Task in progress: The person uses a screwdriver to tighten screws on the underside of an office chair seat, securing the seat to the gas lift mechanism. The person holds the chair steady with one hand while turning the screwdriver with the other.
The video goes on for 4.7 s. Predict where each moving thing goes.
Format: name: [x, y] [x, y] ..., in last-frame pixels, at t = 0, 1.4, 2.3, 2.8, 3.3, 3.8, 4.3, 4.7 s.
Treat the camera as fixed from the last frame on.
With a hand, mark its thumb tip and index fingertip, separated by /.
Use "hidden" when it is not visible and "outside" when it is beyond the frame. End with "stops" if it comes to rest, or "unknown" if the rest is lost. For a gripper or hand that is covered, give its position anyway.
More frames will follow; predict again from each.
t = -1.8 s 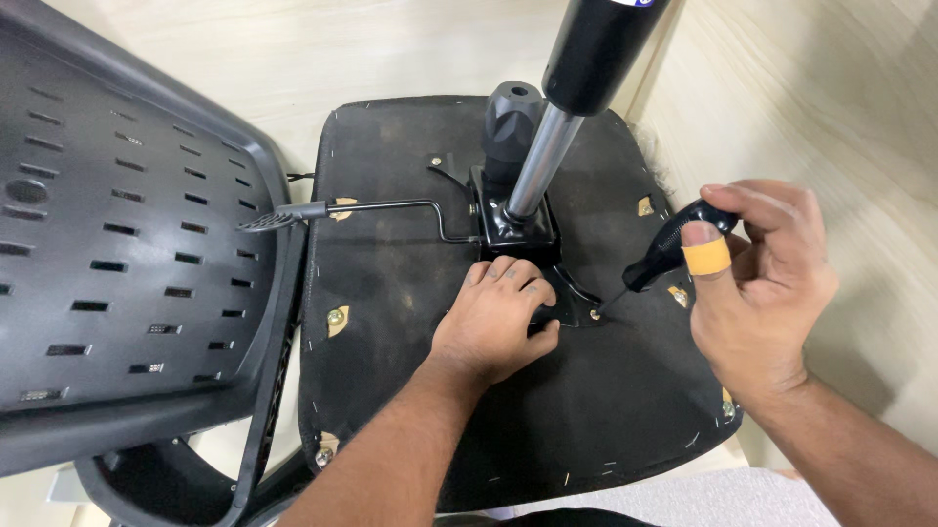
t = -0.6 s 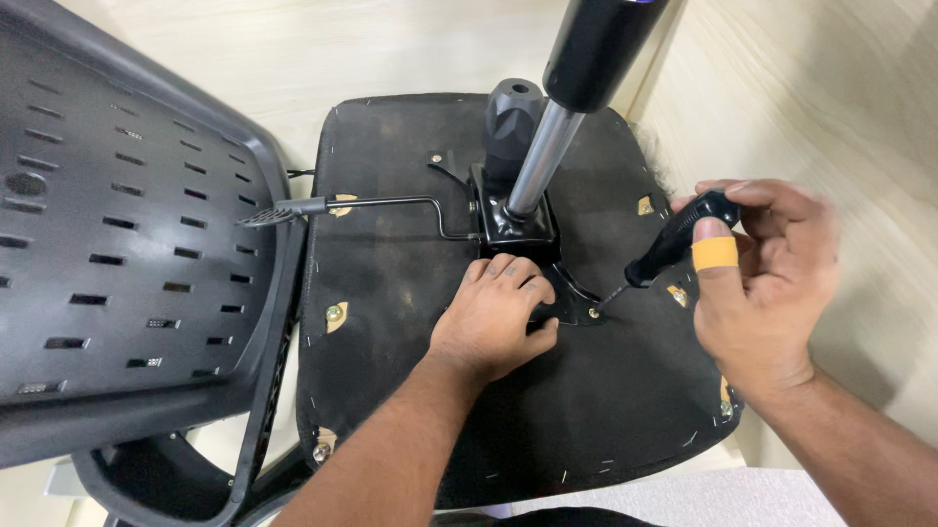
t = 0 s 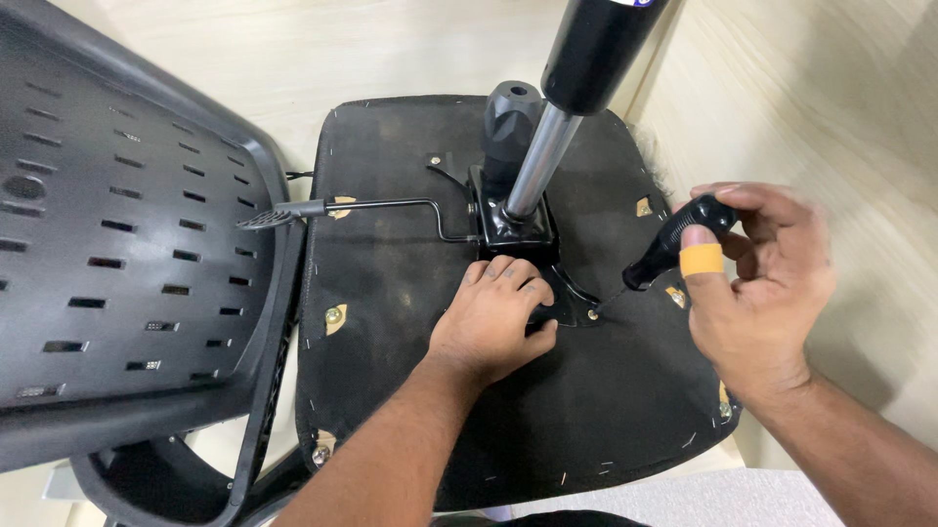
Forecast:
black-handled screwdriver: [664, 250] [676, 260] [694, 249] [699, 252] [693, 254] [687, 248] [680, 246] [677, 245]
right hand: [692, 230]/[734, 193] [734, 220]/[744, 208] [798, 194]/[753, 200] [805, 193]/[767, 197] [788, 195]/[763, 206] [779, 175]/[734, 184] [776, 187]/[750, 194] [756, 189]/[749, 182]

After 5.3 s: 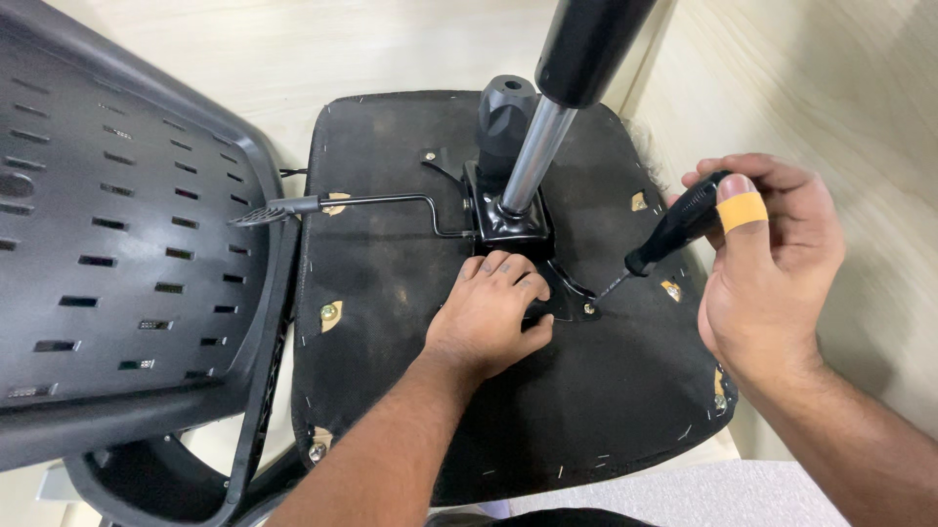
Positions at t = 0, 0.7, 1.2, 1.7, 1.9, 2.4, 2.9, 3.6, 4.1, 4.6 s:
right hand: [737, 183]/[737, 169] [723, 179]/[726, 179] [721, 192]/[726, 182] [758, 190]/[753, 171] [731, 184]/[742, 168] [709, 184]/[727, 177] [723, 189]/[710, 173] [703, 182]/[704, 170] [735, 205]/[716, 176] [702, 197]/[697, 189]

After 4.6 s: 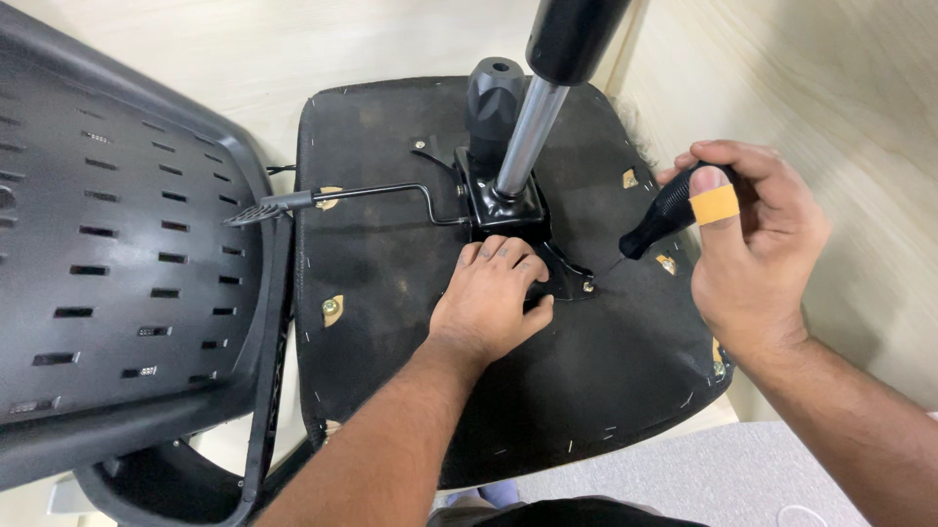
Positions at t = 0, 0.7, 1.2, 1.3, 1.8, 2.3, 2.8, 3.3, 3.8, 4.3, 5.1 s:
black-handled screwdriver: [661, 218] [663, 217] [666, 217] [664, 219] [671, 216] [683, 217] [686, 215] [674, 212] stops
right hand: [704, 174]/[698, 166] [730, 175]/[724, 151] [734, 175]/[721, 161] [715, 180]/[720, 159] [745, 160]/[734, 146] [791, 161]/[745, 151] [776, 154]/[756, 158] [759, 157]/[769, 135] [769, 135]/[746, 154] [757, 142]/[757, 137] [769, 144]/[745, 136]

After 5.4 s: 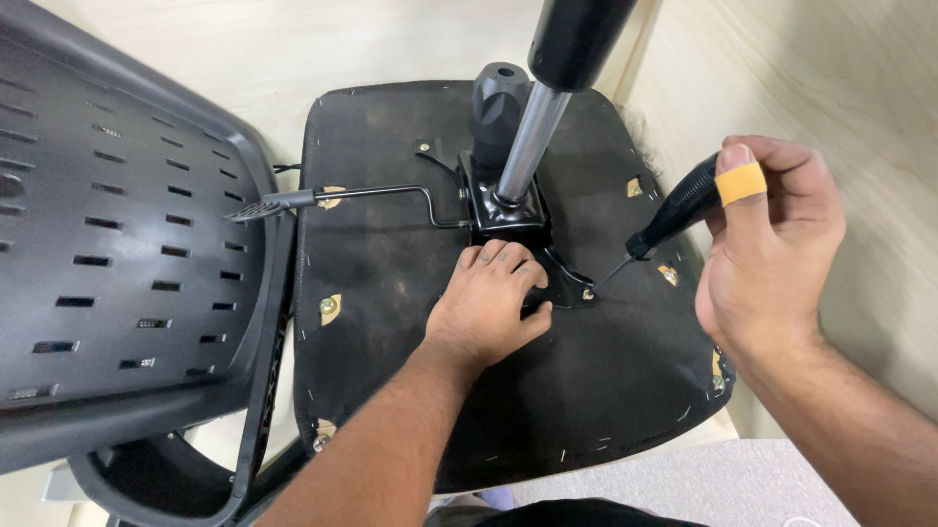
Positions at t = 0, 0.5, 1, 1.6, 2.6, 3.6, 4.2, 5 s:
black-handled screwdriver: [668, 218] [664, 215] [658, 218] [657, 222] [658, 225] [670, 227] [666, 232] [652, 240]
right hand: [737, 152]/[735, 156] [740, 154]/[730, 148] [725, 159]/[719, 152] [713, 165]/[710, 165] [718, 170]/[704, 159] [736, 181]/[710, 164] [711, 195]/[709, 154] [682, 212]/[701, 170]

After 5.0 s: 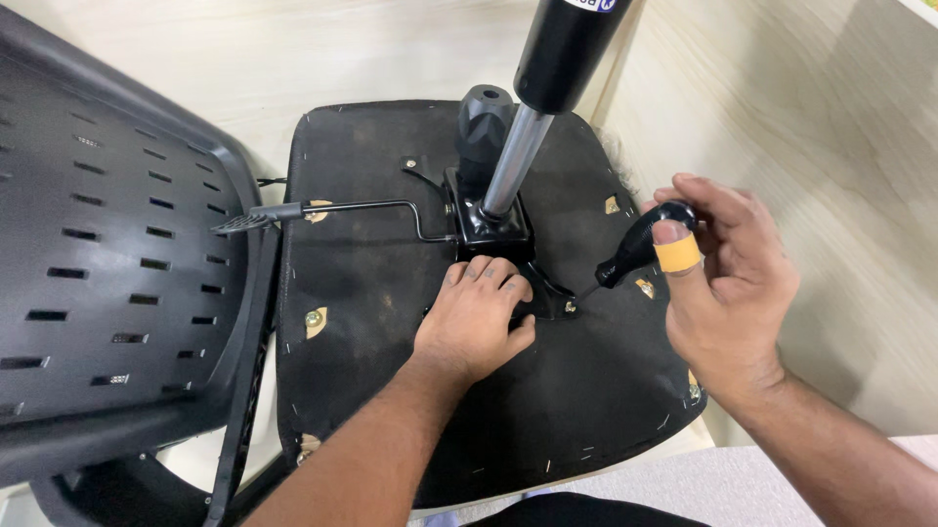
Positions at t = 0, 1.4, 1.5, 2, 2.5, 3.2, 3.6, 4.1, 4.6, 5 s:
right hand: [663, 224]/[679, 185] [655, 229]/[689, 213] [657, 225]/[690, 207] [681, 233]/[695, 168] [648, 224]/[681, 192] [661, 229]/[690, 188] [671, 226]/[689, 185] [649, 223]/[698, 208] [663, 217]/[708, 186] [681, 219]/[703, 200]

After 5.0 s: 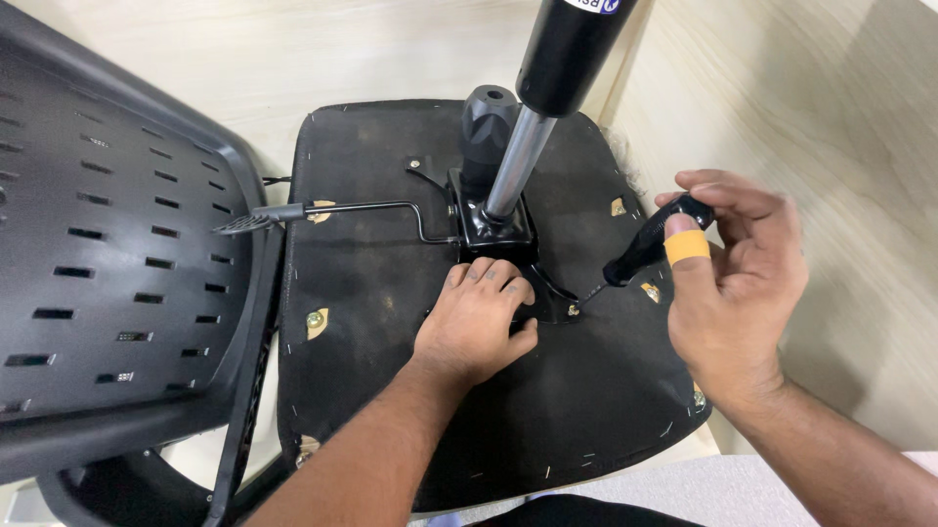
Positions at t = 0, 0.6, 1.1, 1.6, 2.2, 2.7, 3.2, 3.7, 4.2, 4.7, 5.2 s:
right hand: [684, 223]/[707, 205] [674, 221]/[703, 193] [666, 219]/[694, 193] [660, 222]/[689, 204] [652, 213]/[679, 197] [656, 218]/[677, 199] [647, 219]/[682, 190] [650, 214]/[680, 184] [672, 219]/[700, 195] [678, 215]/[705, 200] [657, 212]/[691, 198]

